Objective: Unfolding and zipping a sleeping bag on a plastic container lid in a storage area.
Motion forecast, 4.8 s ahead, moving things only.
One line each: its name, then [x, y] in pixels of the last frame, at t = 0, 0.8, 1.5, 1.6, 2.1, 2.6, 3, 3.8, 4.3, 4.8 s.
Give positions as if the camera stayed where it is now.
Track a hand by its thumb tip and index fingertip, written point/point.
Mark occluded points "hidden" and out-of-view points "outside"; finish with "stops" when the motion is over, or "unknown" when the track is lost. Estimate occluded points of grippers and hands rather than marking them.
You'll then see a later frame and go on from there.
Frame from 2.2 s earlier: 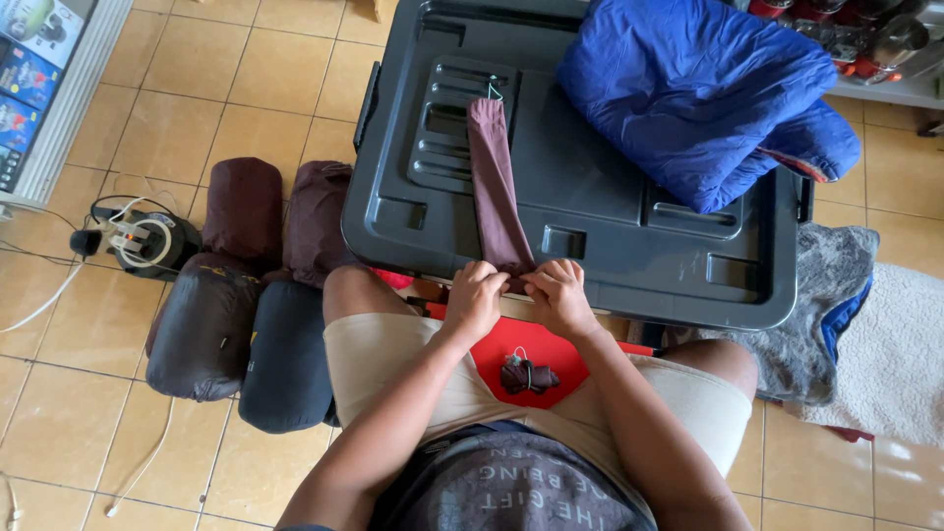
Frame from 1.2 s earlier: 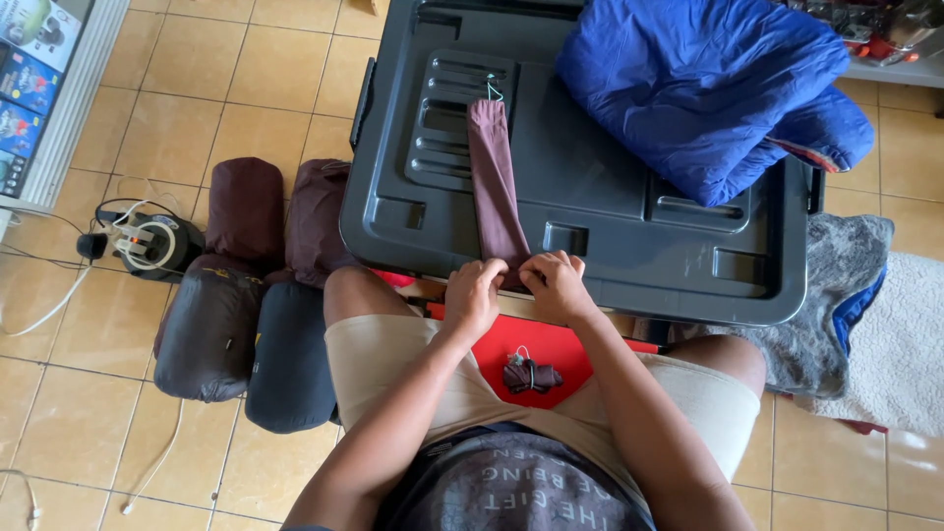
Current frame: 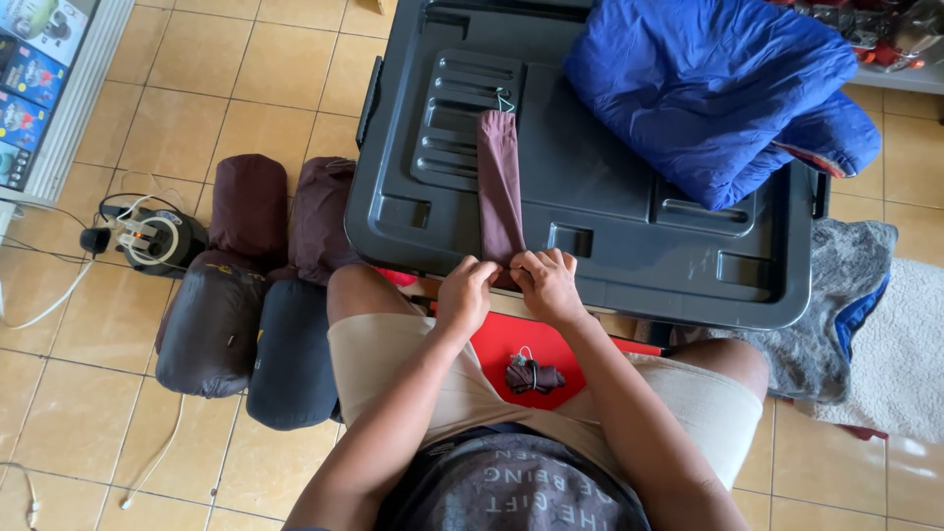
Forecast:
mauve stuff sack with teal drawstring: [501, 201] [512, 209] [524, 211] [524, 212] [527, 217] [534, 217] [528, 223] [532, 231] stops
left hand: [490, 277]/[498, 274] [492, 273]/[491, 272] [505, 285]/[506, 274] [502, 284]/[508, 270] [509, 285]/[506, 271] [509, 280]/[510, 268] [513, 276]/[510, 271] [515, 283]/[511, 270] [518, 273]/[511, 269] [520, 283]/[518, 269]
right hand: [510, 276]/[514, 268] [507, 282]/[524, 279] [504, 296]/[512, 271] [503, 294]/[509, 276] [513, 278]/[517, 269] [515, 292]/[524, 272] [522, 280]/[531, 273] [523, 295]/[532, 273] [524, 285]/[531, 272] [557, 295]/[564, 283]

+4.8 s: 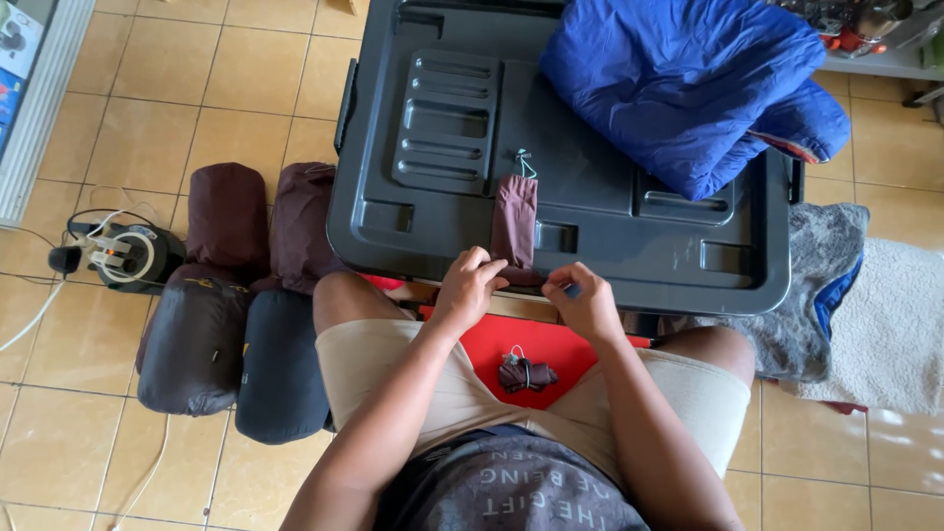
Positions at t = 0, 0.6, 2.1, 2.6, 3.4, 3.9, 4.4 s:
right hand: [544, 292]/[551, 280] [524, 289]/[533, 274] [519, 289]/[523, 273] [520, 294]/[523, 270] [534, 293]/[546, 267] [542, 288]/[539, 281] [520, 292]/[529, 284]

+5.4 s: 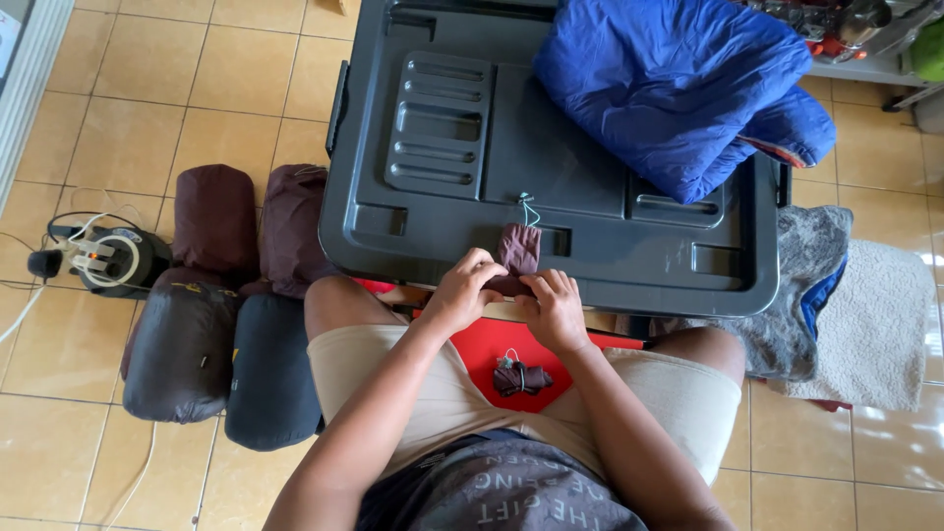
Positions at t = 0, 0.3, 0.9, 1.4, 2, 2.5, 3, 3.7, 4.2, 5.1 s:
mauve stuff sack with teal drawstring: [516, 263] [516, 266] [515, 273] [511, 277] [506, 279] [507, 289] [521, 292] [526, 325] [514, 310] [509, 286]
left hand: [503, 299]/[503, 277] [506, 289]/[503, 281] [506, 294]/[502, 277] [509, 302]/[506, 273] [514, 282]/[490, 257] [525, 290]/[501, 281] [534, 302]/[520, 287] [535, 340]/[531, 319] [522, 322]/[520, 309] [510, 296]/[510, 297]
right hand: [518, 301]/[523, 281] [522, 291]/[526, 280] [517, 299]/[527, 283] [512, 295]/[521, 278] [510, 293]/[519, 275] [516, 300]/[519, 284] [532, 304]/[540, 257] [536, 287]/[536, 270] [557, 285]/[573, 245] [526, 322]/[540, 324]

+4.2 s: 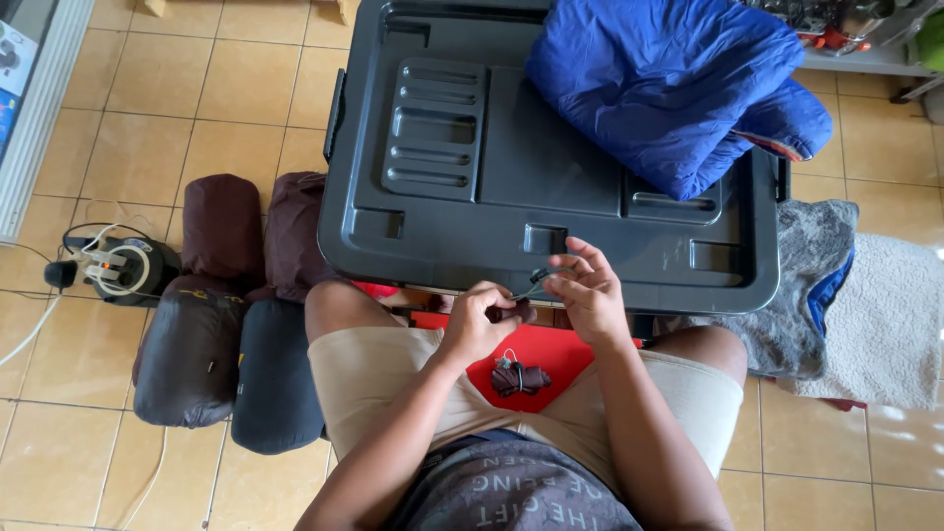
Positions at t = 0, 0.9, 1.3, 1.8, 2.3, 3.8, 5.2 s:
mauve stuff sack with teal drawstring: [510, 310] [505, 286] [503, 298] [498, 283] [503, 303] [486, 294] [483, 292]
left hand: [519, 322]/[516, 309] [506, 296]/[506, 297] [513, 311]/[500, 301] [500, 287]/[482, 282] [509, 307]/[512, 289] [516, 288]/[497, 292] [512, 290]/[498, 293]
right hand: [553, 284]/[568, 243] [523, 321]/[537, 324] [506, 321]/[530, 316] [503, 321]/[508, 316] [512, 317]/[523, 281] [514, 305]/[526, 294] [515, 305]/[531, 305]

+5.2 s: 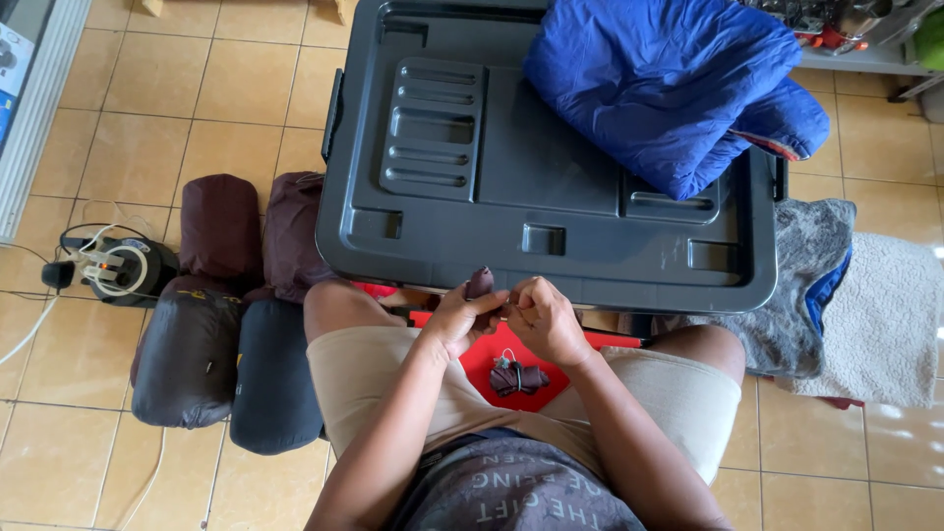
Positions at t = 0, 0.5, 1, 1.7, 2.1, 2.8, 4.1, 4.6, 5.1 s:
mauve stuff sack with teal drawstring: [481, 296] [481, 293] [471, 285] [569, 310] [544, 317] [734, 340] [724, 518] hidden hidden
rolled dark purple sack tied with white cord: [518, 379] [518, 379] [518, 379] [525, 387] [521, 304] [737, 331] hidden hidden hidden
blue sleeping bag: [667, 89] [667, 89] [667, 89] [667, 89] [667, 89] [667, 89] [667, 89] [667, 89] [584, 197]
left hand: [510, 294]/[496, 297] [507, 296]/[488, 287] [494, 285]/[481, 275] [515, 404]/[525, 363] [536, 322]/[518, 300] [504, 345]/[495, 321] [496, 316]/[488, 321] [510, 320]/[512, 333] [603, 327]/[595, 235]
right hand: [513, 310]/[529, 309] [520, 316]/[535, 313] [518, 298]/[519, 286] [553, 311]/[558, 294] [527, 315]/[532, 291] [679, 342]/[718, 301] [695, 469]/[703, 477] [669, 173]/[713, 149] [527, 327]/[535, 308]

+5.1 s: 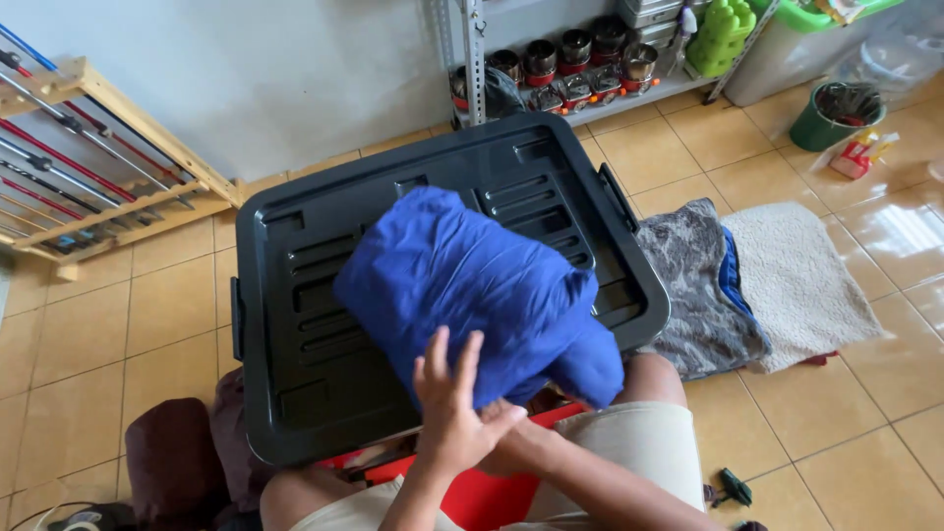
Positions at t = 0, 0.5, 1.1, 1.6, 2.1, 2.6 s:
blue sleeping bag: [472, 298] [440, 316] [431, 367] [433, 363] [442, 331] [429, 345]
left hand: [524, 411]/[476, 337] [408, 346]/[399, 317] [247, 503]/[194, 503] [315, 419]/[275, 387] [273, 474]/[264, 436] outside/[253, 514]
right hand: [475, 434]/[475, 412] [581, 350]/[597, 302] [712, 329]/[721, 323] [576, 308]/[610, 302] [556, 301]/[544, 287] [659, 375]/[654, 330]

